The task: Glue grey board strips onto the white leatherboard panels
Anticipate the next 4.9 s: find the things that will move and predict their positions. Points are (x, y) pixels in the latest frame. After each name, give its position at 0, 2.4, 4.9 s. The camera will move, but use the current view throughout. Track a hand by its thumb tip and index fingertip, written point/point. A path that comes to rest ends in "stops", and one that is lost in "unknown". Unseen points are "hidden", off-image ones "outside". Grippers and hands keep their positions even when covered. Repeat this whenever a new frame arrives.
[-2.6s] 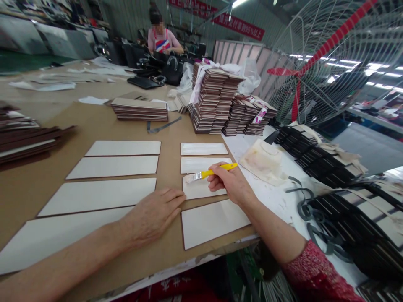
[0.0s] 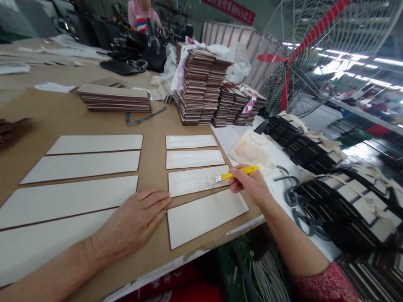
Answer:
yellow-handled glue brush: (232, 174) (263, 191) (218, 161)
right hand: (230, 170)/(230, 173) (262, 185)/(260, 189) (217, 155)/(218, 159)

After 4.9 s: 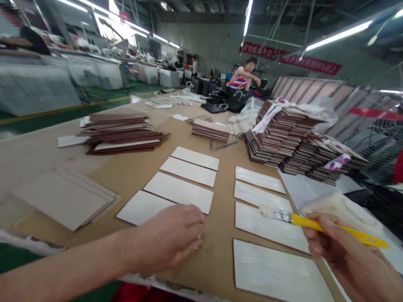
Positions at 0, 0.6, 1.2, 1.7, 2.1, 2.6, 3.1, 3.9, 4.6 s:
yellow-handled glue brush: (315, 224) (202, 144) (192, 145) (201, 147) (220, 152) (228, 153) (201, 144) (189, 149) (217, 155)
left hand: (201, 237)/(208, 229) (171, 159)/(177, 159) (172, 159)/(176, 159) stops
right hand: (320, 219)/(311, 220) (201, 141)/(202, 143) (191, 142)/(191, 143) (199, 144)/(200, 146) (216, 150)/(217, 152) (226, 151)/(227, 152) (201, 139)/(202, 141) (190, 146)/(189, 148) (217, 153)/(216, 155)

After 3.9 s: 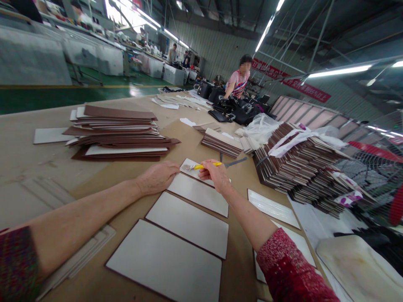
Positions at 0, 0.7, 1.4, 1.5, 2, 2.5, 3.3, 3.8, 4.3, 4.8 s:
yellow-handled glue brush: (203, 166) (234, 178) (234, 178) (230, 180) (225, 169) (225, 172) (244, 180) (289, 201) (276, 199) (275, 198)
left hand: (176, 173)/(180, 175) (176, 174)/(180, 175) (176, 175)/(179, 175) (176, 175)/(179, 175) (177, 174)/(180, 176) (176, 174)/(179, 176) (176, 175)/(179, 175) (226, 199)/(229, 199) (238, 206)/(249, 208) (238, 207)/(249, 209)
right hand: (204, 164)/(202, 165) (233, 176)/(232, 177) (237, 176)/(233, 176) (234, 177)/(231, 177) (226, 166)/(224, 167) (223, 168)/(225, 170) (243, 176)/(244, 178) (295, 199)/(294, 199) (277, 196)/(277, 197) (278, 196)/(278, 196)

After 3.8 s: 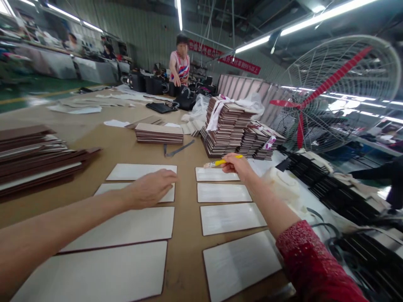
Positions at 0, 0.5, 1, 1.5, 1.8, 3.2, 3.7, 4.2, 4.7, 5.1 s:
yellow-handled glue brush: (222, 162) (216, 164) (215, 164) (215, 167) (221, 164) (242, 166) (245, 164) (246, 168) (246, 170) (245, 165)
left hand: (163, 184)/(171, 183) (186, 185)/(199, 182) stops
right hand: (226, 158)/(225, 159) (216, 162)/(216, 162) (217, 161)/(217, 161) (217, 165)/(217, 165) (221, 163)/(221, 164) (238, 160)/(240, 163) (244, 166)/(242, 165) (247, 169)/(244, 169) (246, 170)/(244, 170) (246, 165)/(244, 165)

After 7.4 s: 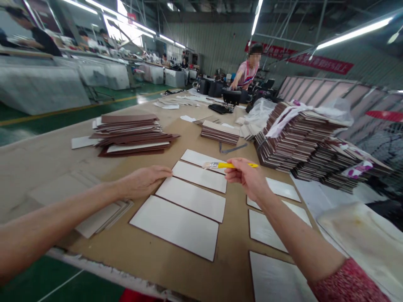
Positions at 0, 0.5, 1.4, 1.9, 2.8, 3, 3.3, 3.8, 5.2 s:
yellow-handled glue brush: (229, 165) (197, 161) (221, 168) (241, 174) (196, 167) (208, 170) (230, 177) (239, 175) (230, 166)
left hand: (163, 178)/(174, 177) (162, 179)/(174, 178) (161, 179)/(172, 177) (162, 180)/(171, 177) (159, 179)/(171, 178) (158, 180)/(171, 178) (159, 181)/(170, 178) (158, 181)/(170, 178) (155, 175)/(168, 173)
right hand: (232, 161)/(229, 162) (197, 158)/(196, 159) (220, 166)/(219, 168) (240, 170)/(239, 172) (196, 166)/(195, 168) (208, 168)/(207, 170) (228, 174)/(227, 176) (237, 174)/(235, 176) (229, 163)/(227, 165)

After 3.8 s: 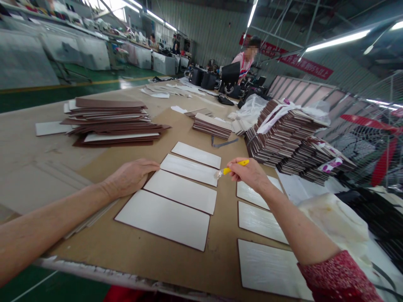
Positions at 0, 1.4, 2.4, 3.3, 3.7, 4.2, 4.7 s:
yellow-handled glue brush: (231, 169) (224, 160) (184, 174) (229, 186) (184, 178) (180, 173) (200, 188)
left hand: (147, 174)/(160, 171) (144, 168)/(158, 166) (134, 189)/(149, 189) (134, 190)/(147, 188) stops
right hand: (229, 168)/(227, 170) (223, 157)/(220, 159) (182, 168)/(182, 174) (227, 180)/(224, 185) (184, 175)/(182, 178) (179, 172)/(177, 176) (200, 184)/(200, 188)

